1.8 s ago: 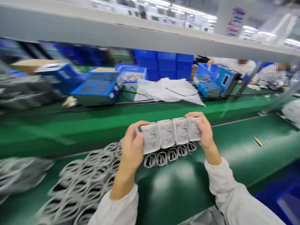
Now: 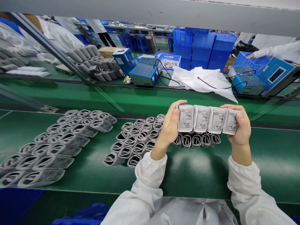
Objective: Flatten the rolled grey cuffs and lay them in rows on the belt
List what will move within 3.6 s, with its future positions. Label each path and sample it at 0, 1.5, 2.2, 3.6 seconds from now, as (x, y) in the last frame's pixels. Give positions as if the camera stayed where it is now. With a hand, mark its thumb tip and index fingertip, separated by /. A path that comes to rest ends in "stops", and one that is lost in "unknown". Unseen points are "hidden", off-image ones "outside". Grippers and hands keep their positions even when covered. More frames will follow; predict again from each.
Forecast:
left hand: (175, 109)/(186, 102) (192, 122)/(185, 102) stops
right hand: (237, 113)/(228, 110) (236, 113)/(228, 111) (238, 112)/(227, 111) (252, 111)/(227, 112)

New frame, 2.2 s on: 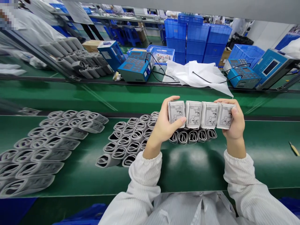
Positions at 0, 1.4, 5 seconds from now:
right hand: (233, 106)/(222, 105) (247, 104)/(223, 106) (219, 143)/(216, 147)

